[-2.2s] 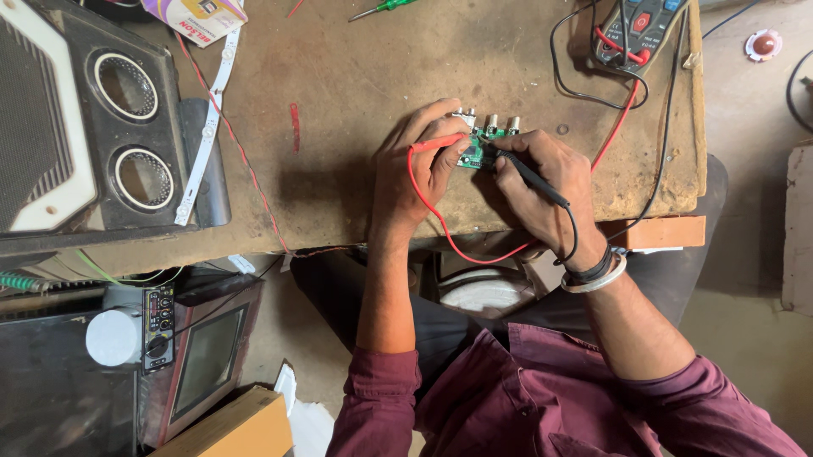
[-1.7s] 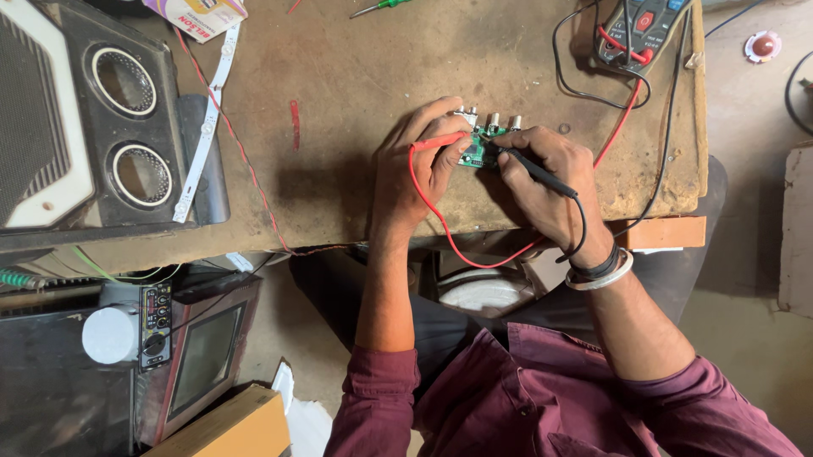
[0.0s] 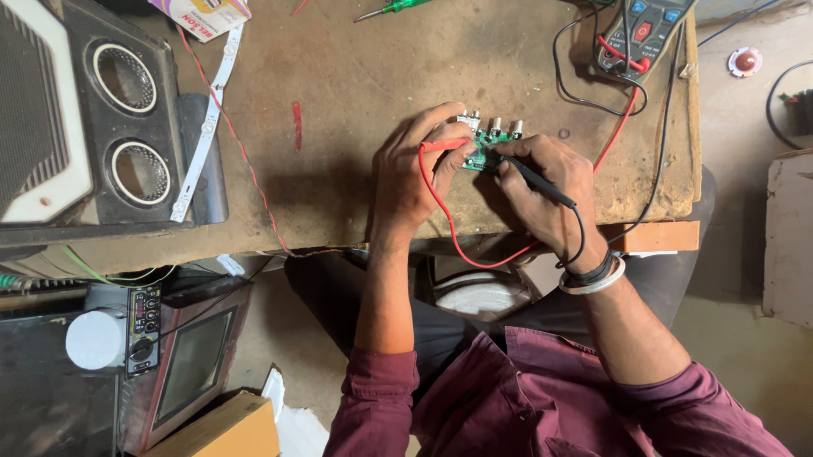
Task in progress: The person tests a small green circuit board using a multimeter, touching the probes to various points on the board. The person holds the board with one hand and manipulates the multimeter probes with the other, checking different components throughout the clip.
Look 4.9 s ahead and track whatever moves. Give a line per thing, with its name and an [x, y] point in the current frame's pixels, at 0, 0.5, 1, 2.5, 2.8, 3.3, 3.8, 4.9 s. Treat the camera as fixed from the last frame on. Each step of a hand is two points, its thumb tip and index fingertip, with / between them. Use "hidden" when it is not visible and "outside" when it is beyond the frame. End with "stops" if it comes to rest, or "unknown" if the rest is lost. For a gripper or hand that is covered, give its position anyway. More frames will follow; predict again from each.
small green circuit board: [488, 147] [489, 148] [490, 148] [506, 133] [495, 134] [489, 135] [500, 130] [495, 133]
red multimeter probe: [445, 145] [447, 150] [446, 151] [439, 167] [437, 163] [435, 161] [439, 170] [441, 173]
black multimeter probe: [541, 184] [542, 185] [543, 185] [561, 165] [535, 163] [564, 161] [542, 163] [539, 154]
left hand: [474, 146]/[466, 134] [475, 147]/[469, 131] [477, 147]/[468, 132] [468, 148]/[464, 125] [463, 142]/[462, 116] [466, 143]/[458, 120] [465, 147]/[459, 133] [468, 154]/[459, 141]
right hand: [507, 166]/[508, 150] [507, 167]/[511, 151] [507, 167]/[511, 150] [539, 138]/[547, 118] [505, 155]/[535, 130] [516, 149]/[554, 117] [503, 159]/[536, 124] [509, 156]/[520, 117]

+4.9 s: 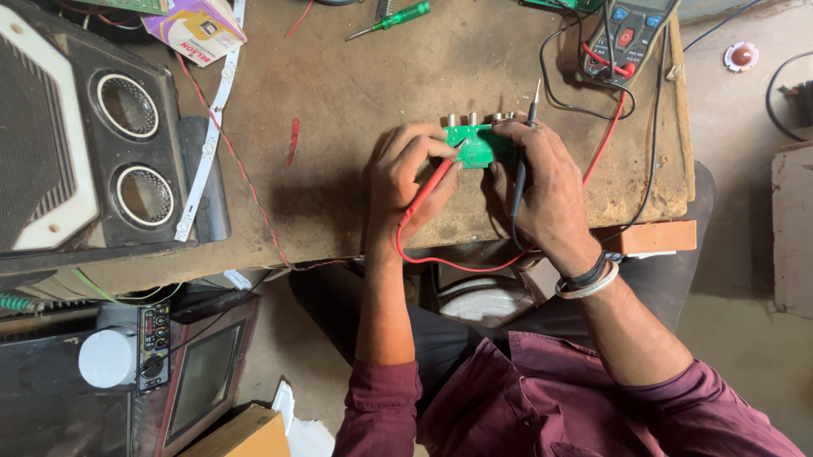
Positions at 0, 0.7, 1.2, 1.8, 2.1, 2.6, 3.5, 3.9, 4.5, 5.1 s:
red multimeter probe: [429, 184] [421, 186] [413, 188] stops
black multimeter probe: [523, 163] [522, 165] [521, 166] [521, 168] [531, 170] [529, 193] [538, 194] [537, 194] [539, 192] [535, 183]
right hand: [495, 166]/[503, 128] [500, 167]/[500, 134] [498, 168]/[500, 138] [499, 167]/[500, 138] [492, 170]/[510, 134] [497, 178]/[502, 158] [503, 173]/[500, 158] [502, 177]/[498, 160] [504, 178]/[502, 161] [505, 163]/[506, 143]

